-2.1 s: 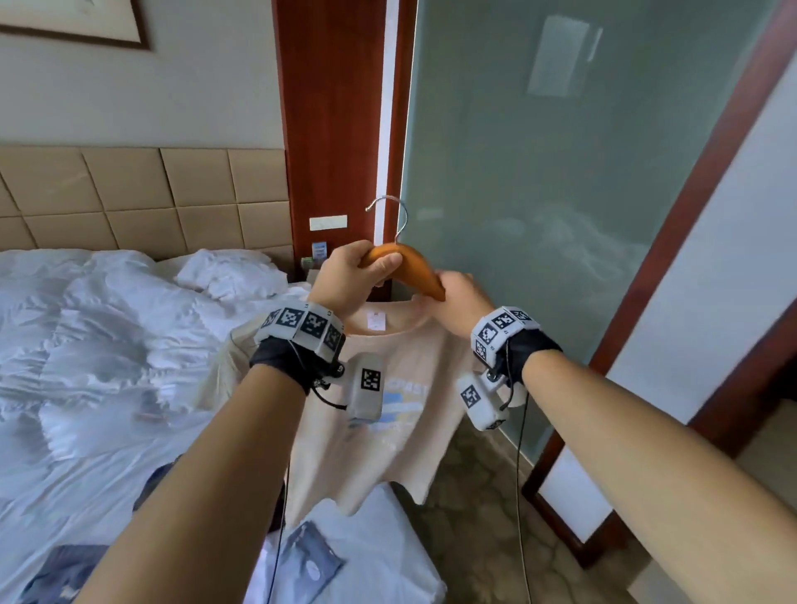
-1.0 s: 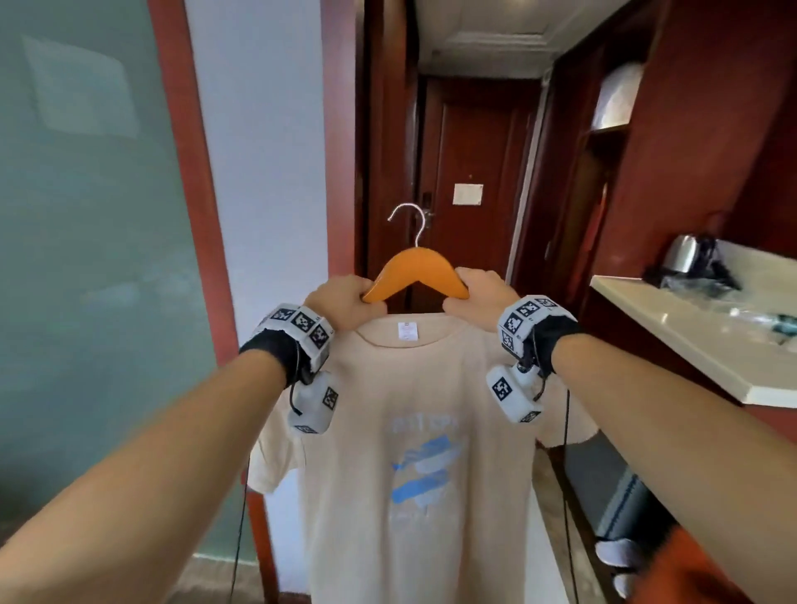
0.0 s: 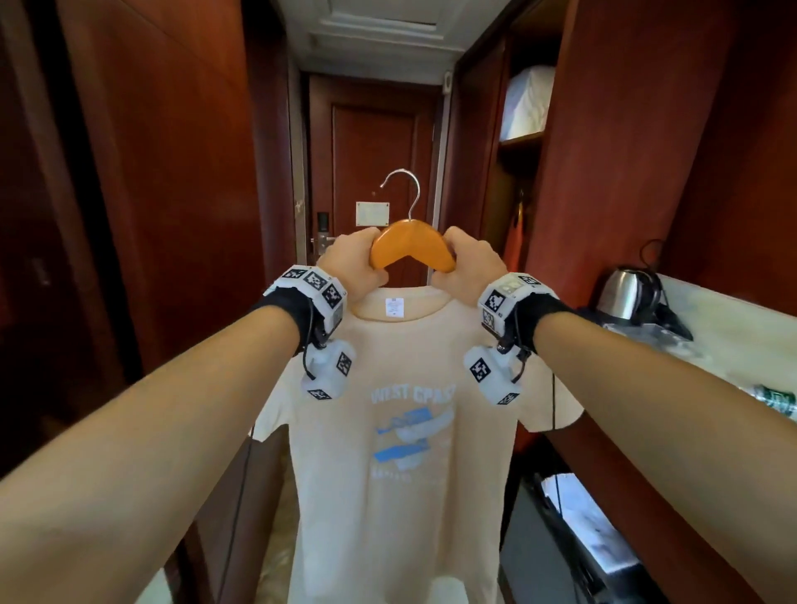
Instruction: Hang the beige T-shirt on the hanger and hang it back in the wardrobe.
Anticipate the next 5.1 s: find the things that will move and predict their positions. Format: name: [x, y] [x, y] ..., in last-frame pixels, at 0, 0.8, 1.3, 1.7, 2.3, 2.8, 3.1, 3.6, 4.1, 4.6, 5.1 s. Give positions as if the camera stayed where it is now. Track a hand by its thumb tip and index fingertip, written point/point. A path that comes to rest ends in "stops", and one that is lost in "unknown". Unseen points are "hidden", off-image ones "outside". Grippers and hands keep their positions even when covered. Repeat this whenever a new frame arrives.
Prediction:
beige T-shirt: [401, 442] [423, 299] [449, 271] [469, 264] [506, 283] [520, 290] [531, 290] [535, 292] [526, 286] [517, 269] [515, 252]
orange wooden hanger: [410, 243] [438, 226] [465, 216] [487, 217] [513, 236] [532, 239] [539, 239] [544, 240] [540, 234] [533, 219] [530, 200]
red T-shirt on a hanger: [514, 239] [514, 239] [514, 239] [514, 239] [514, 239] [499, 271] [505, 269] [508, 268] [508, 272] [509, 269] [509, 265]
left hand: [381, 277]/[387, 263] [440, 237]/[432, 226] [464, 223]/[460, 213] [487, 224]/[486, 216] [512, 228]/[513, 227] [517, 230]/[524, 227] [528, 233]/[538, 227] [530, 235]/[534, 235] [531, 232]/[534, 233] [528, 220]/[526, 223] [520, 201]/[516, 199]
right hand: [433, 275]/[441, 261] [439, 241]/[442, 229] [463, 227]/[471, 218] [489, 226]/[496, 217] [517, 244]/[523, 239] [539, 245]/[544, 240] [549, 245]/[551, 242] [549, 247]/[554, 245] [546, 241]/[550, 238] [534, 225]/[542, 222] [532, 203]/[540, 196]

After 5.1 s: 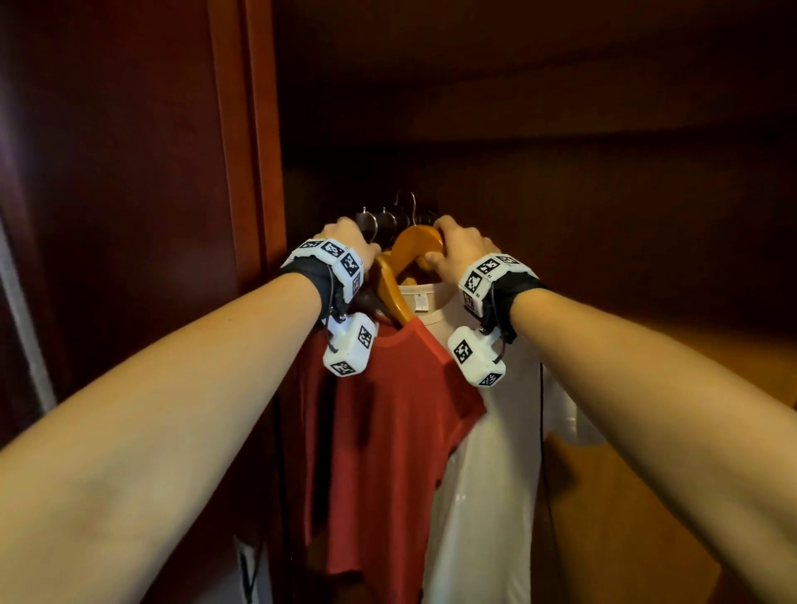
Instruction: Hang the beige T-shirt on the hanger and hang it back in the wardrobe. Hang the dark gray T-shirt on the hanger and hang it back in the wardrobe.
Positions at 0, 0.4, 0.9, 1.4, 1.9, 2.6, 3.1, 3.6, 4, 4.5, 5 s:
beige T-shirt: [492, 473] [479, 461] [486, 428] [486, 428] [486, 428] [486, 428] [486, 428] [486, 428] [486, 428] hidden hidden
orange wooden hanger: [416, 242] [394, 259] [391, 264] hidden hidden hidden hidden hidden hidden hidden hidden
wooden hanger with crossbar: [399, 268] [399, 268] [399, 268] [421, 264] [419, 255] [477, 234] [615, 282] outside hidden hidden hidden
red T-shirt on a hanger: [380, 442] [394, 436] [387, 435] [397, 444] [385, 449] [387, 446] [387, 446] [387, 446] [387, 446] hidden hidden
left hand: [376, 247]/[352, 240] [403, 271]/[360, 261] [387, 271]/[345, 243] [429, 294]/[417, 281] [424, 301]/[420, 290] [461, 242]/[437, 227] [582, 273]/[572, 300] outside unknown
right hand: [425, 251]/[437, 227] [398, 274]/[407, 255] [399, 278]/[423, 302] [415, 304]/[430, 317] [444, 285]/[457, 295] [505, 267]/[527, 286] [659, 338]/[716, 385] outside unknown

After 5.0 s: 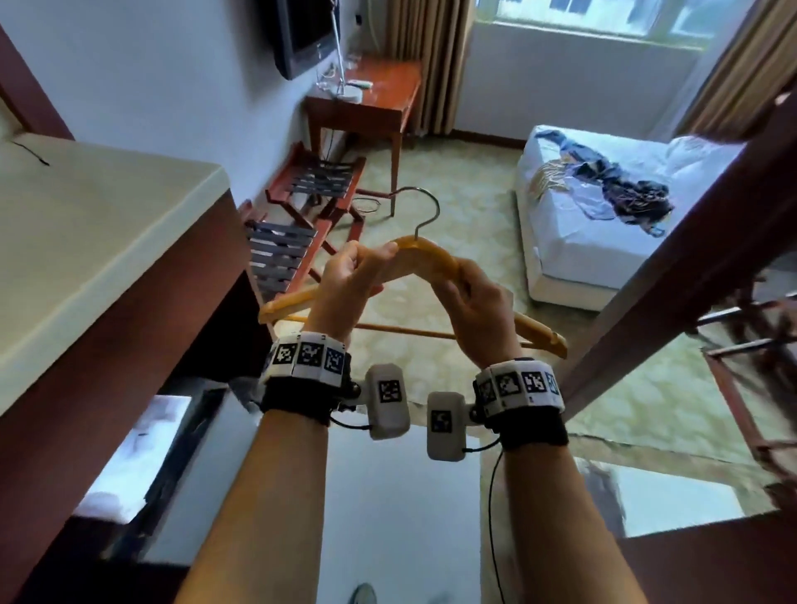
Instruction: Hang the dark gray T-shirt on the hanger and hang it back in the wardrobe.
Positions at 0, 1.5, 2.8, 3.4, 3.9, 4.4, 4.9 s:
wooden hanger with crossbar: [416, 259] [515, 61] [631, 59] [652, 100] [652, 138] [643, 157] [640, 158]
left hand: [391, 244]/[389, 253] [507, 53]/[504, 62] [628, 50]/[622, 60] [651, 94]/[645, 97] [624, 135]/[623, 137] [619, 162]/[615, 164] [619, 160]/[622, 159]
right hand: [442, 272]/[435, 271] [520, 65]/[520, 66] [630, 60]/[631, 69] [648, 105]/[651, 104] [645, 139]/[646, 140] [636, 156]/[637, 158] [632, 158]/[636, 156]

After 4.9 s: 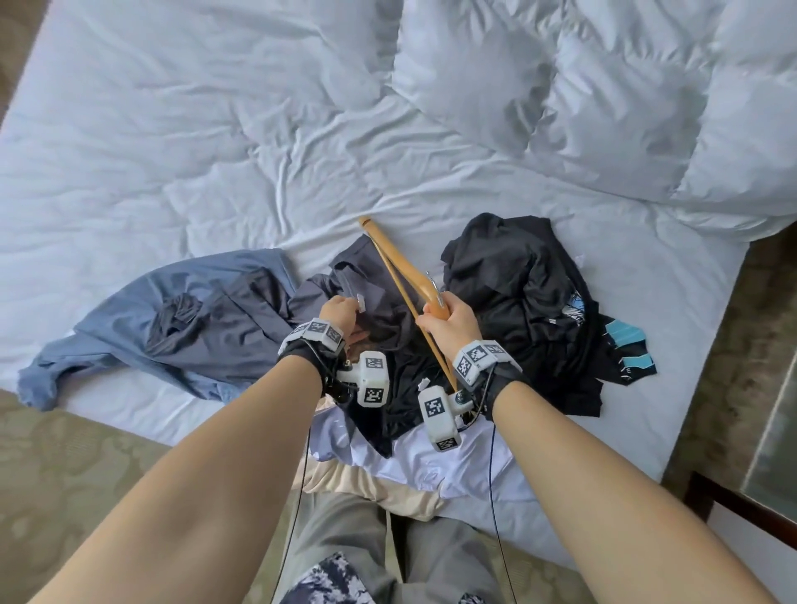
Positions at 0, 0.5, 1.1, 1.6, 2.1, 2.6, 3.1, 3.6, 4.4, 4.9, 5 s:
wooden hanger with crossbar: [431, 299] [443, 272] [752, 201] hidden hidden hidden hidden hidden hidden hidden hidden
dark gray T-shirt: [311, 311] [365, 301] [422, 307] [671, 544] [476, 450] [498, 372] [367, 394] [431, 461] [278, 309] [181, 156] [194, 154]
left hand: [359, 307]/[364, 303] [406, 282]/[417, 278] outside unknown
right hand: [419, 320]/[428, 316] [430, 299]/[435, 293] [621, 346]/[632, 287] unknown

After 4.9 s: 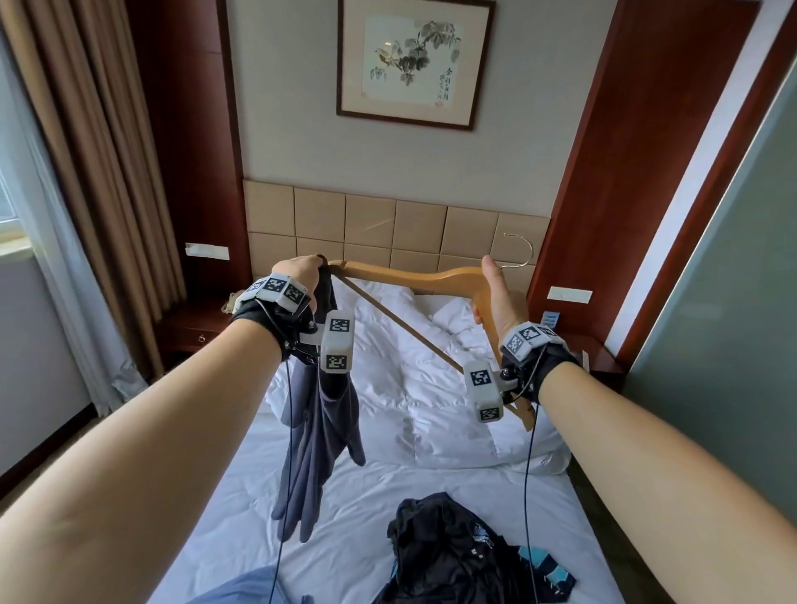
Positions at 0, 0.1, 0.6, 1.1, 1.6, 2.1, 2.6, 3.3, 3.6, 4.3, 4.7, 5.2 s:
wooden hanger with crossbar: [473, 284] [476, 286] [450, 292] [419, 284] [435, 288] [420, 290] [407, 300] [404, 293] [394, 281] [401, 279] [406, 279] [419, 298]
dark gray T-shirt: [318, 417] [320, 416] [336, 413] [375, 430] [378, 419] [368, 414] [359, 419] [371, 392] [372, 397] [382, 397] [390, 398] [408, 436]
left hand: [322, 257]/[317, 264] [313, 255]/[311, 258] [361, 270]/[367, 276] [398, 263]/[404, 269] [443, 263]/[428, 286] [449, 278]/[402, 296] [431, 274]/[409, 291] [412, 264]/[397, 275] [397, 251]/[382, 259] [400, 249]/[385, 258] [408, 250]/[378, 272] [428, 271]/[400, 293]
right hand: [487, 255]/[476, 307] [492, 259]/[480, 309] [460, 265]/[457, 308] [414, 297]/[419, 284] [421, 293]/[421, 294] [409, 298]/[407, 287] [426, 303]/[417, 294] [446, 321]/[445, 333] [474, 338]/[474, 336] [501, 343]/[497, 331] [476, 305]/[475, 323] [427, 294]/[420, 300]

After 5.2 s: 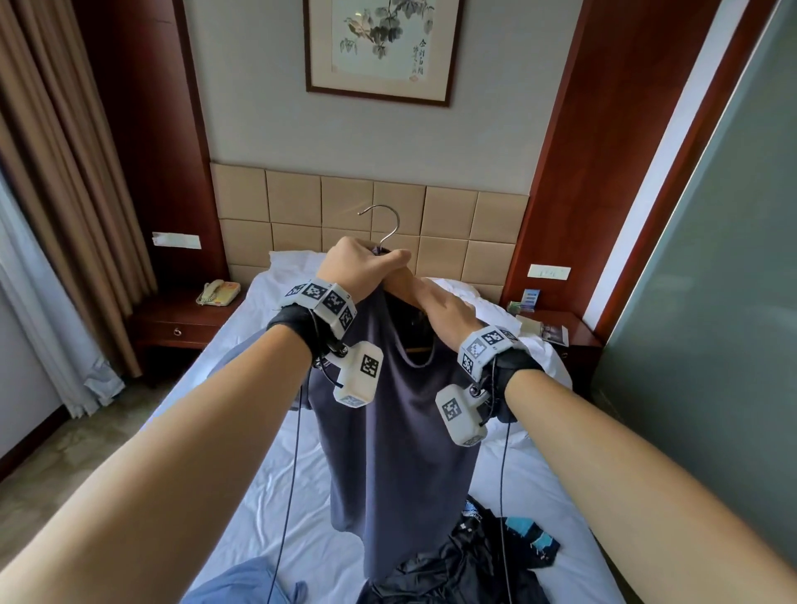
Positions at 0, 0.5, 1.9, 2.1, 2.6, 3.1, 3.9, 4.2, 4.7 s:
wooden hanger with crossbar: [398, 281] [444, 290] [512, 359] [494, 353] [444, 346] [374, 363] [341, 351] [336, 344] [345, 341]
dark gray T-shirt: [392, 423] [436, 436] [461, 483] [430, 481] [370, 481] [357, 518] [371, 471] [371, 469] [379, 465]
left hand: [407, 254]/[379, 277] [438, 269]/[405, 302] [368, 386]/[372, 392] [316, 381]/[318, 387] [241, 388]/[248, 403] [346, 359]/[347, 369] [339, 340]/[330, 366] [334, 333]/[326, 358] [340, 331]/[331, 356]
right hand: [407, 277]/[399, 284] [446, 313]/[451, 301] [514, 370]/[531, 376] [495, 365]/[511, 369] [444, 362]/[459, 367] [378, 385]/[398, 378] [444, 356]/[434, 385] [464, 369]/[454, 384] [495, 390]/[480, 398]

